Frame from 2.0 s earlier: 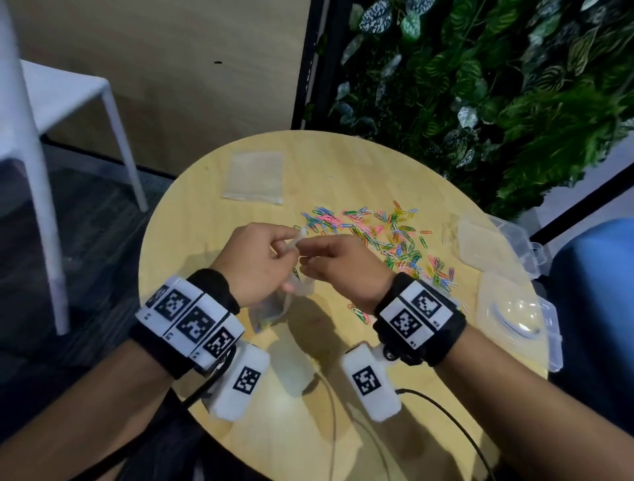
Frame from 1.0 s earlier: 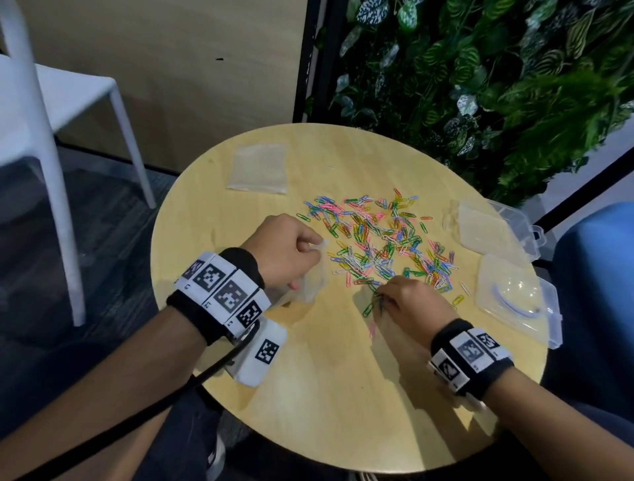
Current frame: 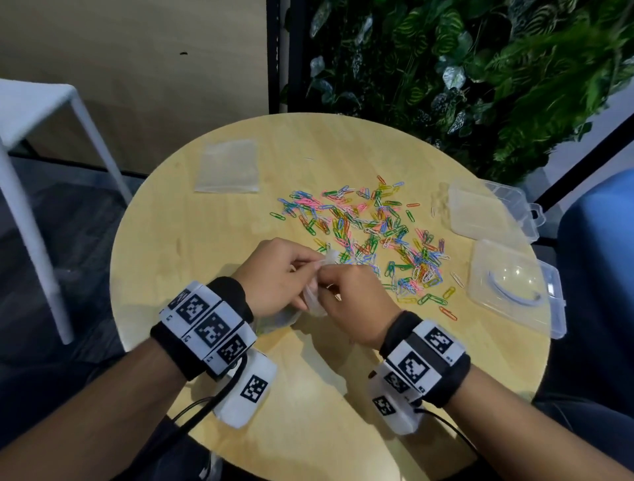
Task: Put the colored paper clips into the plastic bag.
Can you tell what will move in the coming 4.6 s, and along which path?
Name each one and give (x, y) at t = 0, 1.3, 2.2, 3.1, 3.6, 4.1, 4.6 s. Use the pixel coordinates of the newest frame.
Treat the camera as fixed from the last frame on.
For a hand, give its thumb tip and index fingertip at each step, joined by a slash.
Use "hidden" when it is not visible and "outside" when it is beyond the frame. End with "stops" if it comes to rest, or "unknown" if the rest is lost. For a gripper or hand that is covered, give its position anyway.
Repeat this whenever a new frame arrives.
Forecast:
clear plastic zip bag: (305, 298) (293, 289) (298, 285) (263, 273) (263, 283) (285, 290) (285, 284)
left hand: (316, 262)/(326, 269) (296, 252)/(309, 252) (301, 250)/(315, 244) (259, 225)/(272, 226) (267, 244)/(279, 245) (290, 256)/(302, 252) (287, 250)/(303, 251)
right hand: (320, 286)/(317, 299) (353, 271)/(352, 263) (344, 260)/(325, 249) (321, 314)/(330, 272) (343, 280)/(339, 273) (309, 277)/(296, 275) (330, 268)/(309, 256)

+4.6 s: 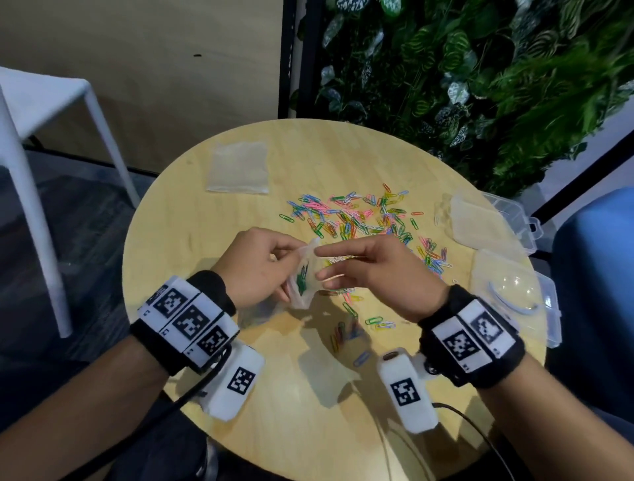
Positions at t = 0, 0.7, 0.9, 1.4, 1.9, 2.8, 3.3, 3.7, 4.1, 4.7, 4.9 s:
clear plastic zip bag: (297, 283) (208, 265) (207, 268) (240, 277) (257, 270) (251, 270) (247, 272) (240, 271) (242, 272) (252, 269) (245, 274)
left hand: (301, 250)/(315, 251) (193, 219)/(208, 217) (201, 220)/(215, 219) (248, 234)/(258, 236) (263, 236)/(278, 241) (256, 229)/(270, 228) (255, 231)/(269, 231) (244, 229)/(260, 227) (247, 231)/(261, 228) (253, 233)/(268, 229) (255, 234)/(267, 230)
right hand: (342, 269)/(321, 256) (277, 283)/(270, 254) (327, 317)/(300, 273) (346, 296)/(334, 294) (341, 232)/(341, 226) (326, 264)/(331, 239) (324, 320)/(347, 282) (317, 263)/(327, 230) (344, 257)/(342, 263) (287, 234)/(278, 237) (270, 255)/(258, 248)

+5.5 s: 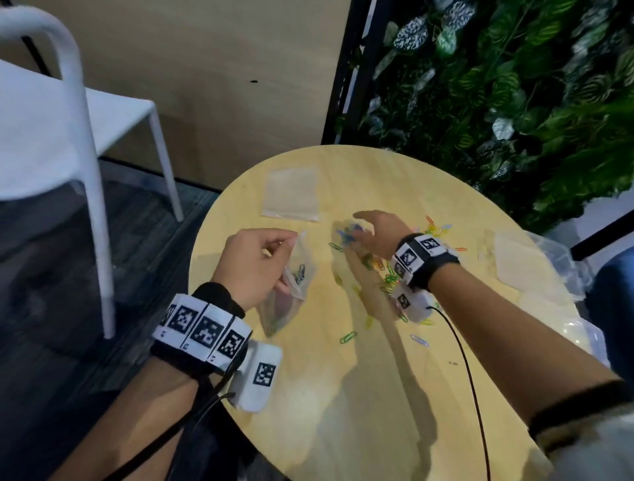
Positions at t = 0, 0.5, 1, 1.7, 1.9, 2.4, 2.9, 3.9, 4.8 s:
clear plastic zip bag: (289, 284) (293, 283) (305, 285) (299, 296) (295, 291) (281, 285) (299, 293) (337, 290) (322, 296)
left hand: (293, 240)/(300, 234) (298, 241)/(307, 236) (305, 255)/(310, 255) (301, 259)/(311, 268) (293, 252)/(307, 254) (276, 242)/(289, 239) (303, 258)/(315, 256) (339, 258)/(352, 257) (324, 262)/(329, 271)
right hand: (355, 230)/(356, 218) (346, 264)/(344, 269) (362, 254)/(355, 252) (314, 279)/(314, 296) (333, 264)/(327, 269) (322, 294)/(315, 263) (386, 289)/(376, 290) (376, 275)/(363, 273) (433, 294)/(432, 290)

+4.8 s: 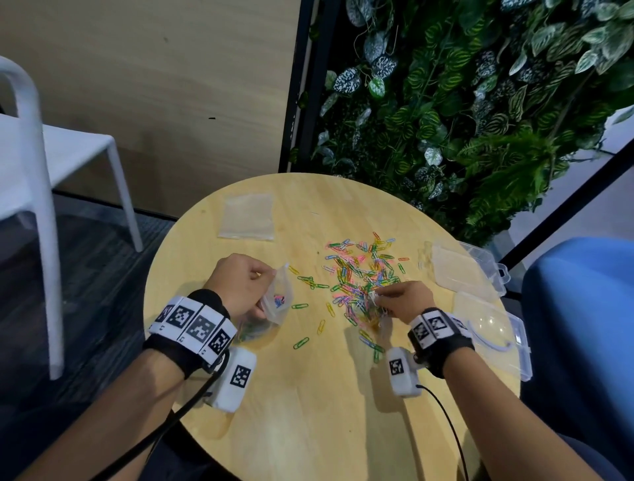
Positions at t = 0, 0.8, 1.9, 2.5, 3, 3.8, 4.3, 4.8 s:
clear plastic zip bag: (271, 301) (268, 303) (270, 306) (249, 302) (256, 310) (280, 305) (273, 313) (270, 305)
left hand: (273, 271)/(278, 278) (263, 269)/(269, 291) (266, 267)/(278, 279) (255, 261)/(260, 267) (262, 273)/(270, 273) (279, 275)/(289, 285) (280, 270)/(289, 280) (270, 268)/(280, 276)
right hand: (377, 297)/(377, 294) (281, 275)/(277, 269) (283, 276)/(283, 276) (276, 295)/(272, 278) (331, 316)/(320, 291) (322, 276)/(314, 272) (292, 290)/(284, 288) (402, 348)/(430, 313)

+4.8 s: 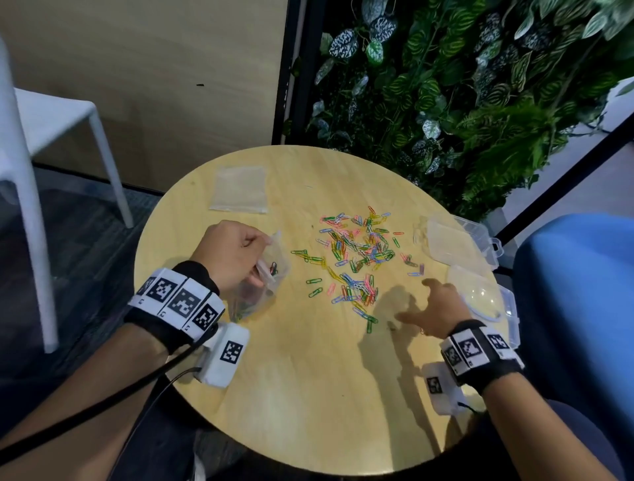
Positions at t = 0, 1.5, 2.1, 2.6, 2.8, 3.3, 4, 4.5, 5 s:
clear plastic zip bag: (263, 275) (276, 281) (298, 251) (275, 229) (282, 246) (299, 254) (287, 254) (282, 245) (283, 247)
colored paper clips: (355, 256) (355, 256) (355, 256) (355, 256) (355, 256) (355, 256) (355, 256) (355, 256) (351, 234)
left hand: (263, 238)/(273, 246) (279, 244)/(289, 256) (288, 214)/(302, 216) (269, 194)/(284, 196) (279, 213)/(292, 211) (304, 227)/(308, 236) (293, 221)/(303, 226) (281, 210)/(291, 215) (284, 212)/(292, 220)
right hand: (395, 318)/(423, 285) (288, 266)/(288, 266) (336, 223)/(314, 221) (307, 295)/(295, 266) (332, 291)/(320, 287) (373, 268)/(363, 271) (311, 240)/(298, 236) (366, 210)/(370, 208) (340, 234)/(337, 236)

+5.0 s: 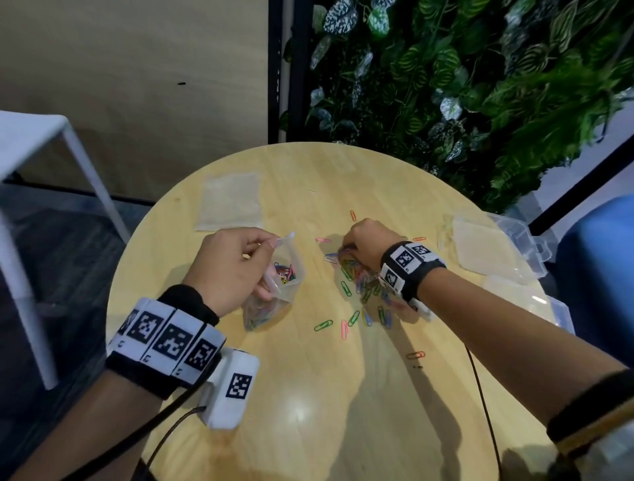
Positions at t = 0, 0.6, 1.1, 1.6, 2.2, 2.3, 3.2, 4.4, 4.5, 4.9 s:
clear plastic zip bag: (276, 283) (287, 286) (286, 290) (285, 289) (272, 282) (272, 284) (294, 294) (281, 288) stops
colored paper clips: (361, 270) (343, 247) (296, 249) (370, 282) (370, 282) (370, 282) (312, 249) (376, 247) (376, 247) (395, 241)
left hand: (274, 239)/(285, 247) (288, 246)/(298, 252) (283, 242)/(298, 253) (288, 240)/(301, 246) (269, 235)/(281, 251) (270, 239)/(281, 254) (298, 241)/(306, 255) (282, 241)/(295, 240) (281, 241)/(294, 241) (281, 251)/(290, 253)
right hand: (349, 249)/(346, 250) (342, 234)/(334, 231) (296, 254)/(296, 254) (307, 259)/(294, 262) (323, 267)/(308, 247) (355, 285)/(323, 260) (317, 253)/(316, 244) (382, 251)/(377, 247) (392, 252)/(383, 253) (398, 240)/(393, 241)

